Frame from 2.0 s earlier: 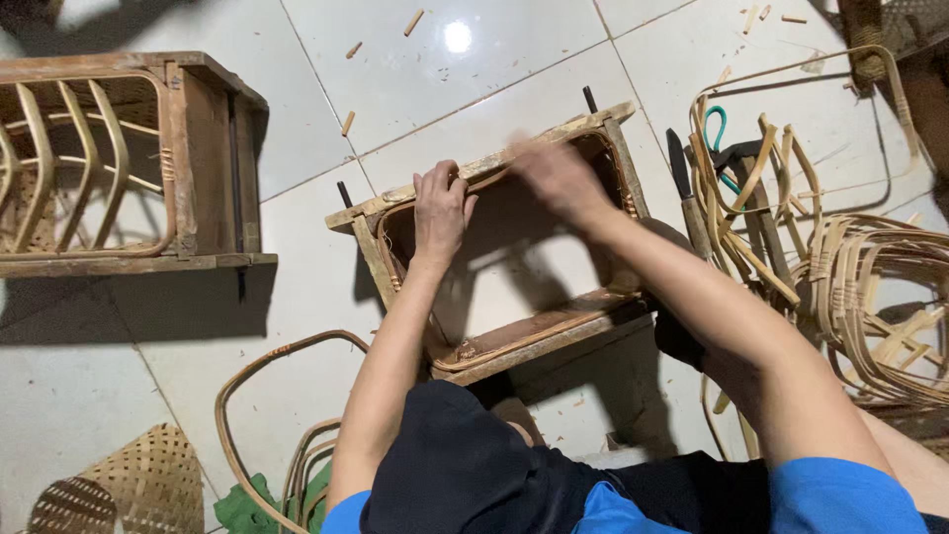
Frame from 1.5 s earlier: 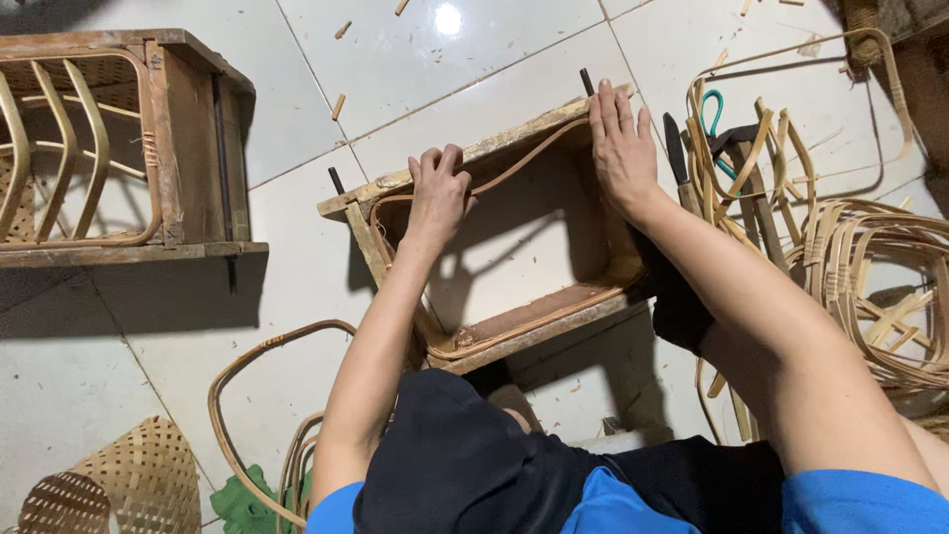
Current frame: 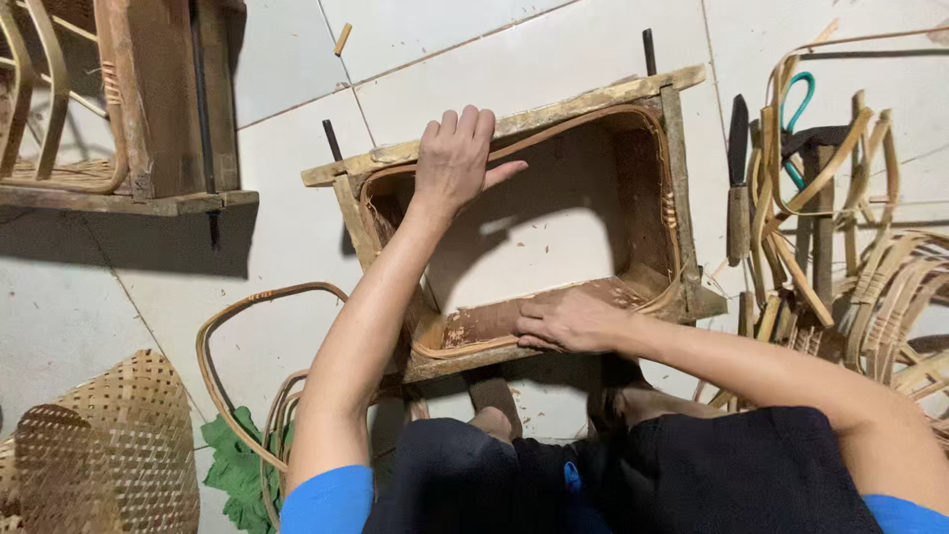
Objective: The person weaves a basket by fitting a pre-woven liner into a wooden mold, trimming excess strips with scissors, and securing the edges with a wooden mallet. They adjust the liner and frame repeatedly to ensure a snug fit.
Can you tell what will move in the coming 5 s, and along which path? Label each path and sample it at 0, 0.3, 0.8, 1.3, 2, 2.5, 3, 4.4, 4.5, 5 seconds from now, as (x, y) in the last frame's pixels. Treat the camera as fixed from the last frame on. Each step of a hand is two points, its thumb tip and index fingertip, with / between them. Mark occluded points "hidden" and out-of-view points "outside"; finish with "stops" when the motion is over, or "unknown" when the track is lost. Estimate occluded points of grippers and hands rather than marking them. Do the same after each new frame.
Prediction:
rounded rectangular rattan hoop: (519, 234) (518, 238) (522, 229) (528, 223) (530, 224) (535, 223) (535, 224) (516, 230) (502, 226) (500, 231)
green-handled scissors: (796, 128) (796, 128) (796, 128) (796, 128) (796, 128) (796, 128) (796, 128) (796, 128) (796, 128) (765, 124)
left hand: (526, 166)/(475, 133) (519, 163)/(473, 141) (506, 246)/(502, 192) (462, 349)/(457, 334) (409, 178)/(413, 167) (404, 171)/(409, 174) (428, 192)/(431, 199) (388, 174)/(390, 172) (382, 185)/(386, 179) (363, 200)/(366, 186)
right hand: (525, 345)/(531, 330) (522, 348)/(533, 329) (541, 359)/(539, 327) (546, 346)/(545, 318) (547, 337)/(545, 309) (549, 334)/(546, 305) (549, 334)/(546, 306) (534, 337)/(535, 312) (527, 337)/(526, 313) (756, 116)/(777, 95)

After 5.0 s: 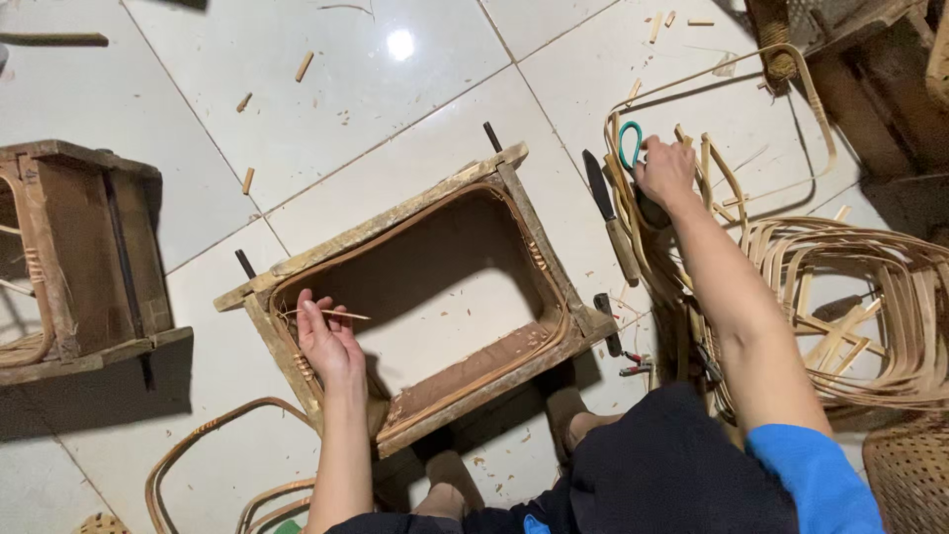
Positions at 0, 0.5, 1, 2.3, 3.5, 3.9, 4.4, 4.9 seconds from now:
green-handled scissors: (635, 160) (640, 155) (645, 200) (596, 259) (571, 272) (566, 271) stops
left hand: (305, 306)/(307, 293) (310, 307)/(310, 296) (494, 276)/(476, 234) (509, 210)/(503, 199) (501, 189)/(503, 201) (505, 187)/(511, 202) stops
right hand: (628, 155)/(638, 136) (628, 166)/(640, 147) (662, 190)/(650, 185) (580, 263)/(576, 254) (555, 280)/(547, 267) stops

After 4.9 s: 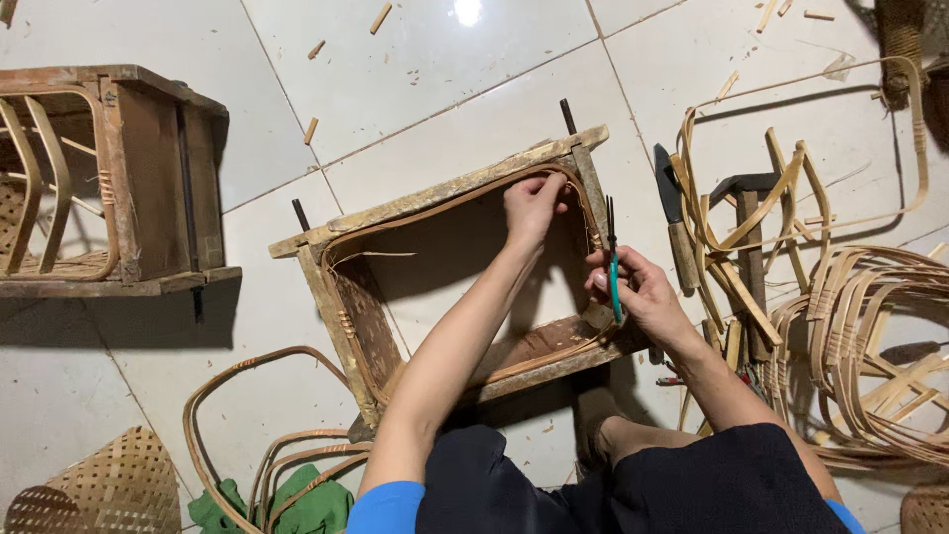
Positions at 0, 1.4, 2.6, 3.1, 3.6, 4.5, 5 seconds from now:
green-handled scissors: (612, 267) (587, 176) (640, 192) (591, 229) (560, 255) (559, 268) (568, 274)
bunch of thin rattan slivers: hidden (542, 186) (534, 246) (432, 282) (424, 277) (430, 270) (426, 266)
left hand: (562, 173)/(566, 185) (550, 190)/(552, 193) (512, 240)/(519, 243) (413, 261)/(416, 259) (365, 255)/(373, 245) (373, 242)/(379, 239) (363, 240)/(373, 237)
right hand: (600, 277)/(591, 263) (577, 194)/(634, 171) (661, 173)/(629, 155) (589, 246)/(588, 189) (556, 266)/(559, 223) (556, 282)/(559, 241) (563, 287)/(565, 246)

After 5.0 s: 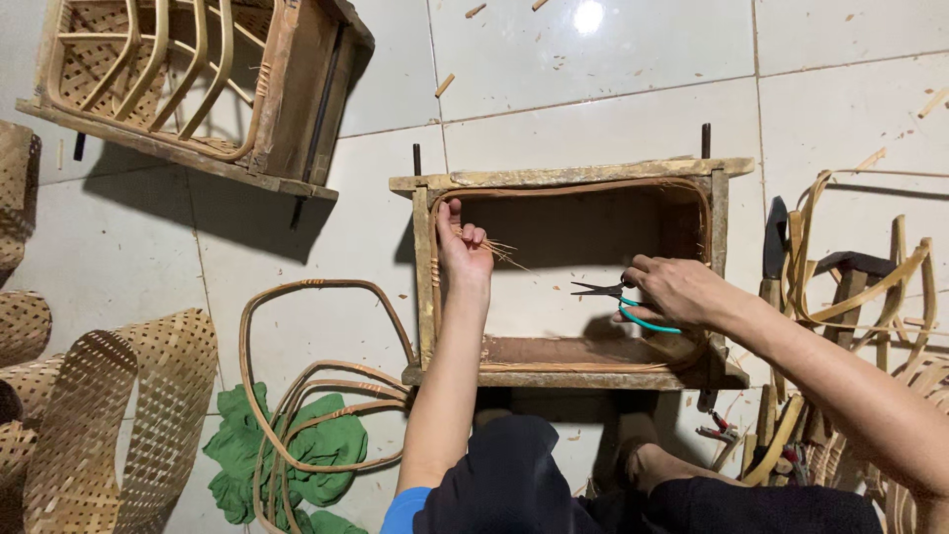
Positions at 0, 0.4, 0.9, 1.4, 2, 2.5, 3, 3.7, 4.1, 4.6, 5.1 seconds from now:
green-handled scissors: (629, 298) (630, 302) (629, 306) (626, 307) (607, 289) (490, 189) (504, 210) (563, 234) (558, 250) (681, 319) (741, 354)
bunch of thin rattan slivers: (491, 248) (490, 253) (491, 250) (493, 267) (499, 274) (504, 288) (508, 284) (505, 236) (484, 261) hidden hidden
left hand: (441, 205)/(450, 205) (445, 210)/(446, 206) (441, 208)/(446, 210) (457, 222)/(461, 217) (458, 231)/(471, 225) (471, 239)/(484, 233) (477, 248)/(487, 240) (501, 241)/(510, 236) (469, 255)/(482, 257) (711, 253)/(723, 151) (426, 364)/(427, 365)
right hand: (622, 309)/(633, 271) (623, 313)/(636, 276) (621, 320)/(640, 290) (618, 320)/(633, 290) (597, 300)/(608, 259) (481, 250)/(494, 219) (474, 243)/(494, 234) (545, 239)/(565, 230) (543, 252)/(561, 254) (673, 304)/(648, 303) (735, 360)/(758, 350)

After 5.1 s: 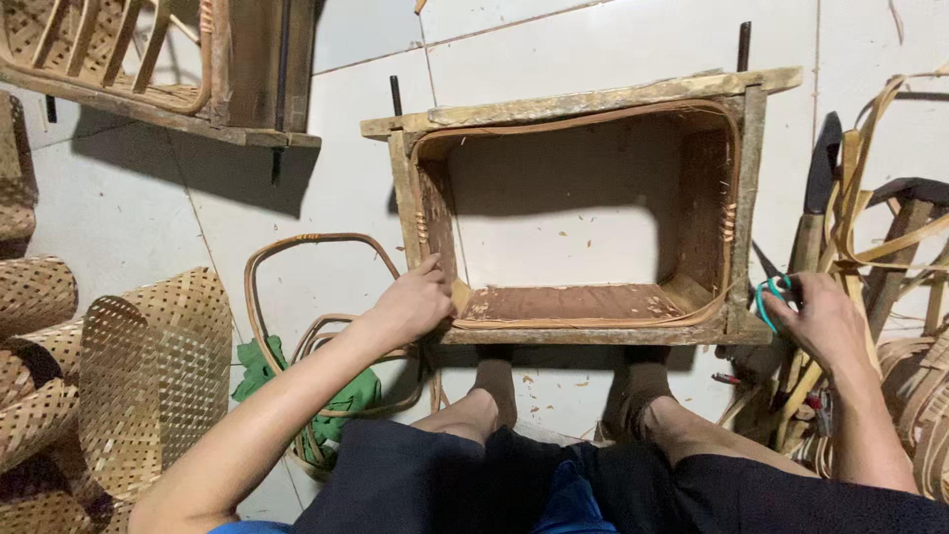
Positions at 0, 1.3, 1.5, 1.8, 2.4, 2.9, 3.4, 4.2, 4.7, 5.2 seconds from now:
green-handled scissors: (773, 291) (607, 351) (605, 336) (591, 333) (590, 371) (576, 346) (572, 339) (552, 303) (781, 256) (746, 270)
left hand: (435, 312)/(436, 312) (522, 285)/(516, 285) (503, 233)/(510, 237) (487, 279)/(489, 268) (480, 307)/(467, 306) (490, 277)/(487, 271) (504, 235)/(500, 234) outside (547, 137)/(546, 92) (657, 324)/(668, 295)
right hand: (765, 297)/(793, 286) (592, 353)/(636, 343) (586, 336)/(624, 333) (571, 339)/(595, 335) (564, 383)/(608, 369) (551, 360)/(574, 311) (551, 347)/(581, 328) (538, 301)/(550, 314) (767, 259)/(788, 250) (742, 285)/(768, 282)

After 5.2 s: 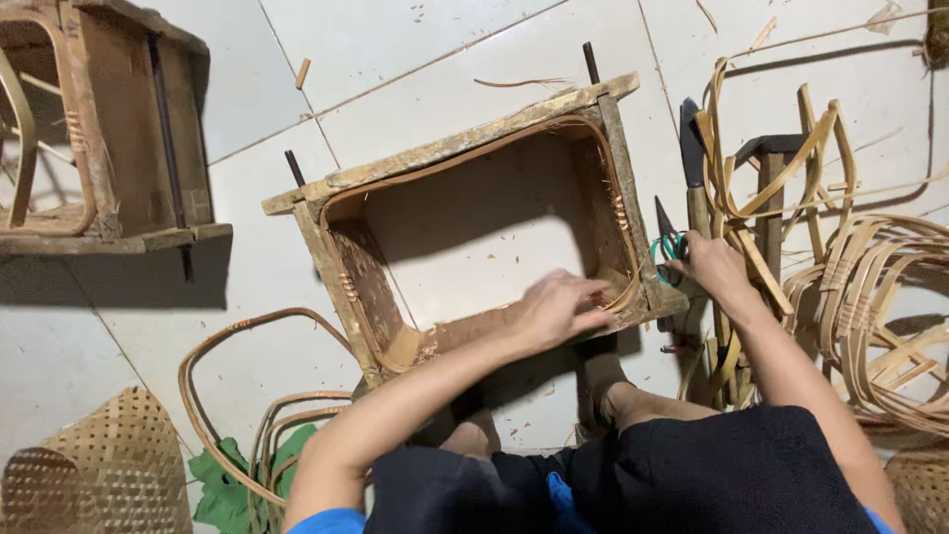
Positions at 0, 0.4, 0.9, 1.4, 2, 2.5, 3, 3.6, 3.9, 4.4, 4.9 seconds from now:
rectangular wooden mold: (474, 242) (474, 242) (474, 242) (474, 242) (474, 242) (474, 242) (474, 242) (474, 242) (481, 248) (475, 154) (482, 214)
green-handled scissors: (669, 245) (655, 249) (624, 357) (715, 274) (697, 256) (675, 271) (714, 260) (696, 273) stops
left hand: (603, 315)/(605, 286) (573, 290)/(575, 287) (574, 296)/(570, 293) (691, 183)/(715, 144) (612, 260)/(624, 251) (586, 274)/(603, 258) (611, 204)/(609, 124) (352, 201)/(321, 162) (352, 291)/(342, 263) (285, 260)/(285, 253) (352, 267)/(344, 249)
right hand: (670, 258)/(690, 250) (650, 256)/(667, 243) (613, 376)/(635, 317) (690, 258)/(689, 269) (680, 249)/(681, 255) (654, 271)/(666, 288) (711, 257)/(733, 249) (640, 203)/(637, 178) (619, 199)/(613, 171) (701, 146)/(711, 120) (659, 186)/(654, 166)

